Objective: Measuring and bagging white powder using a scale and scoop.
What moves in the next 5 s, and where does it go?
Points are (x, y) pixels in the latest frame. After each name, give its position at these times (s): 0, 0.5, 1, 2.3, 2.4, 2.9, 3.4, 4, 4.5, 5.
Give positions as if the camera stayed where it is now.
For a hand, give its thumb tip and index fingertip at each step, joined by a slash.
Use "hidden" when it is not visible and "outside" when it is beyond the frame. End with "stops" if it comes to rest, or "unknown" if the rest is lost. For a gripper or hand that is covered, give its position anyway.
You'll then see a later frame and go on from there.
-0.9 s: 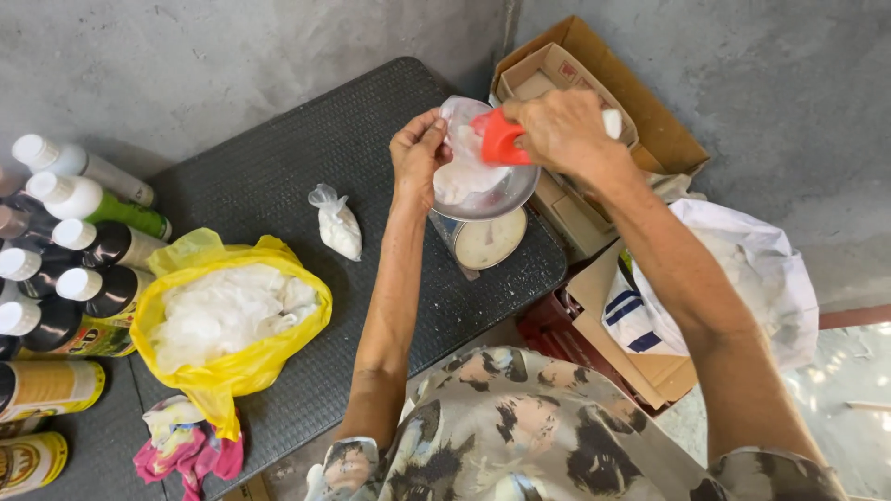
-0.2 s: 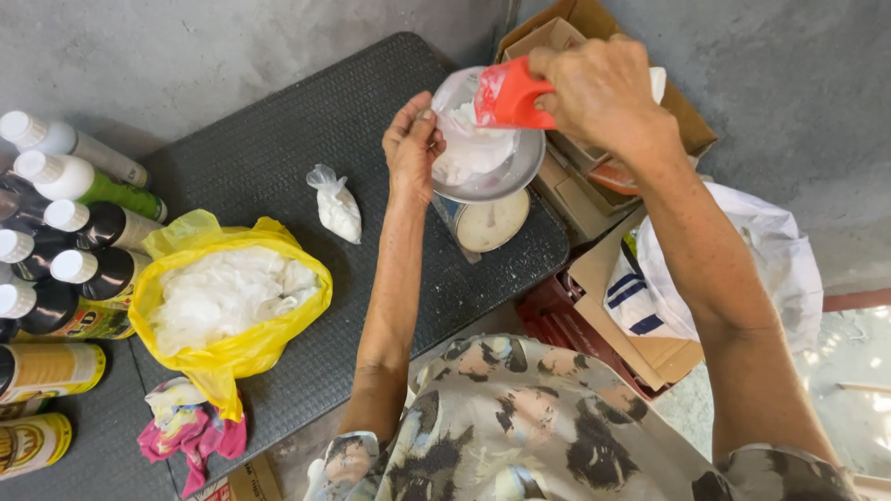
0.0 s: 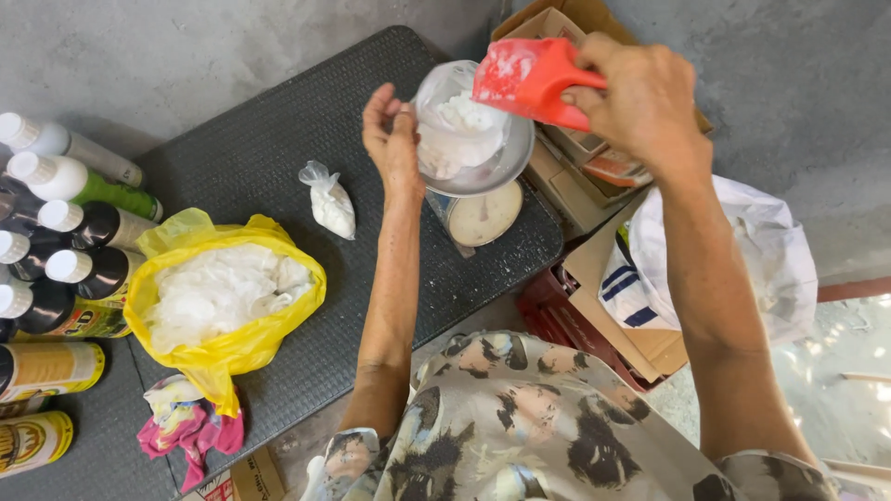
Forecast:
red plastic scoop: (532, 81) (752, 176) (729, 276) (706, 249) (713, 244) (732, 240) (657, 175) (505, 98) (507, 90) (518, 82)
left hand: (410, 112)/(397, 89) (514, 155)/(495, 126) (705, 277)/(692, 247) (697, 302)/(697, 268) (695, 302)/(694, 269) (686, 306)/(683, 272) (570, 238)/(559, 212) (434, 91)/(424, 82) (426, 88)/(429, 74) (419, 95)/(408, 72)
right hand: (568, 98)/(579, 63) (845, 204)/(867, 196) (808, 307)/(824, 297) (805, 298)/(825, 281) (810, 298)/(829, 287) (836, 300)/(859, 291) (766, 224)/(787, 205) (526, 103)/(531, 73) (518, 93)/(505, 66) (544, 93)/(545, 65)

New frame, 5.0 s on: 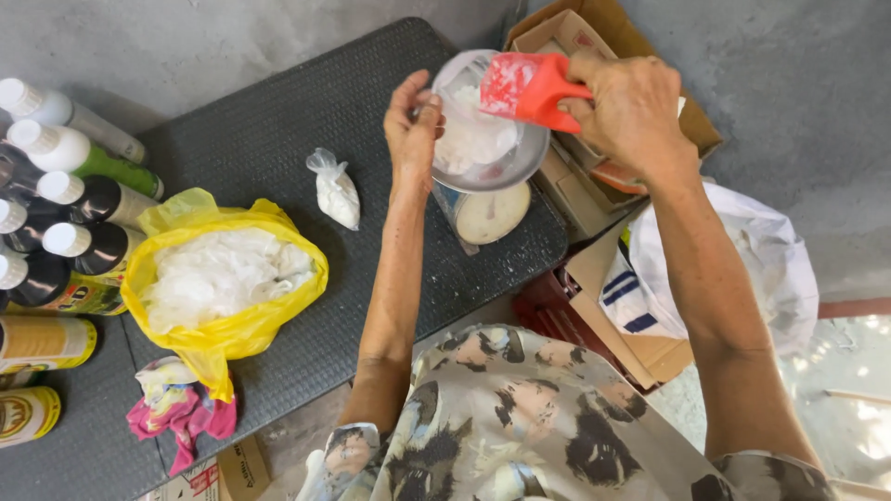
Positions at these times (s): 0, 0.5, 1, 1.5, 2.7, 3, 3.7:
red plastic scoop: (532, 90) (730, 174) (728, 277) (721, 283) stops
open clear plastic bag of white powder: (471, 125) (486, 134) (486, 134) (486, 134) (486, 134) (473, 127) (469, 108)
left hand: (435, 101)/(424, 76) (552, 179)/(530, 153) (758, 295)/(762, 271) (735, 286)/(732, 267) (452, 230)/(445, 206) (444, 173)/(424, 154) (428, 94)/(430, 85)
right hand: (564, 107)/(568, 80) (833, 224)/(860, 210) (824, 326)/(831, 300) (843, 369)/(756, 326) (551, 114)/(557, 86) (510, 93)/(523, 64) (488, 15)/(484, 1)

